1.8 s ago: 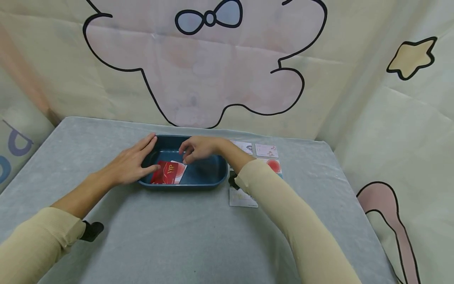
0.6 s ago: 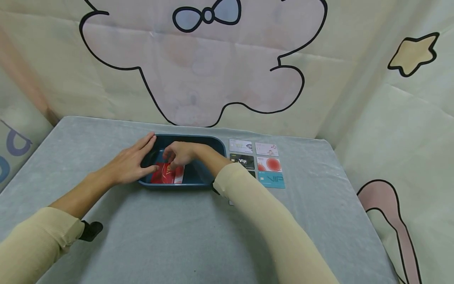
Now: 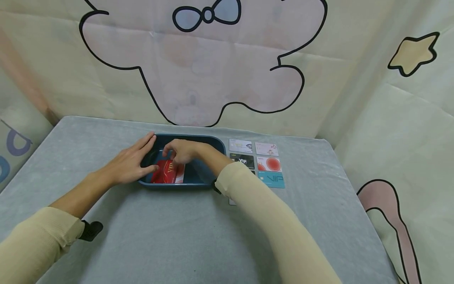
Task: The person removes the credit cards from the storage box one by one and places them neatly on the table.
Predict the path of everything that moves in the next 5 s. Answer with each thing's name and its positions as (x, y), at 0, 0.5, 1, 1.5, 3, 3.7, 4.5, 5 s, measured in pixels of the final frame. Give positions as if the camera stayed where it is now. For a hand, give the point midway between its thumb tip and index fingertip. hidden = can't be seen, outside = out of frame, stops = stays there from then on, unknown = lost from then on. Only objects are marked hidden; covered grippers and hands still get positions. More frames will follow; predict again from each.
red VIP card: (166, 172) (174, 171) (178, 171) (187, 170) (254, 172) (275, 192) (277, 197) (276, 197)
right hand: (170, 162) (175, 160) (180, 161) (191, 161) (266, 166) (285, 186) (287, 194) (286, 193)

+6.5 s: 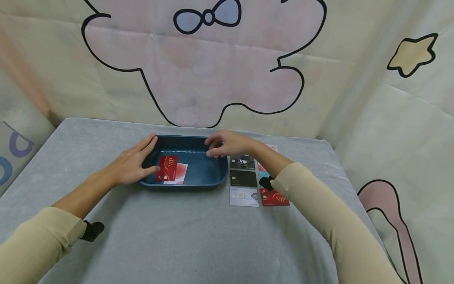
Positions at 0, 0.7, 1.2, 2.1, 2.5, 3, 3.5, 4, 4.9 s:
red VIP card: (167, 168) (167, 168) (167, 168) (164, 172) (163, 173) (162, 174) (165, 172) (168, 170) (183, 171)
right hand: (209, 150) (188, 153) (177, 154) (165, 159) (164, 161) (163, 164) (168, 161) (171, 164) (190, 163)

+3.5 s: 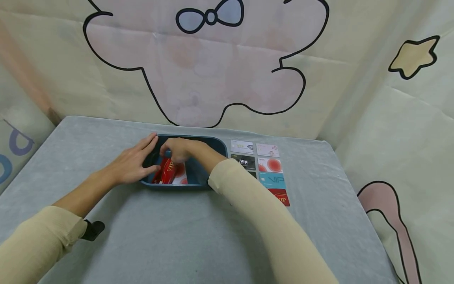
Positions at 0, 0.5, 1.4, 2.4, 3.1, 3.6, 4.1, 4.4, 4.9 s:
red VIP card: (166, 171) (168, 169) (185, 171) (215, 178) (238, 208) (245, 219) stops
right hand: (169, 160) (172, 163) (191, 162) (227, 171) (249, 201) (258, 214) (261, 217) (262, 216) (258, 178)

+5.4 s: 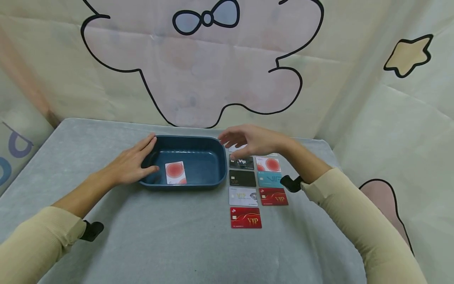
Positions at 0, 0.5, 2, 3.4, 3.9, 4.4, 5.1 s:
right hand: (227, 150) (209, 154) (174, 163) (173, 163) (175, 162) (174, 161) (183, 162)

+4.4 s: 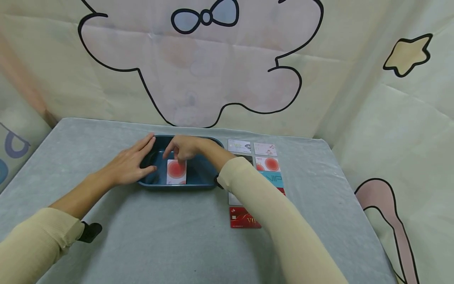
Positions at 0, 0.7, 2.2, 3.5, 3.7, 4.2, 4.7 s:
white card with red circles: (177, 172) (183, 172) (231, 187) (274, 216) (277, 215) stops
right hand: (173, 161) (182, 162) (244, 182) (287, 211) (290, 211) (293, 214) (295, 211)

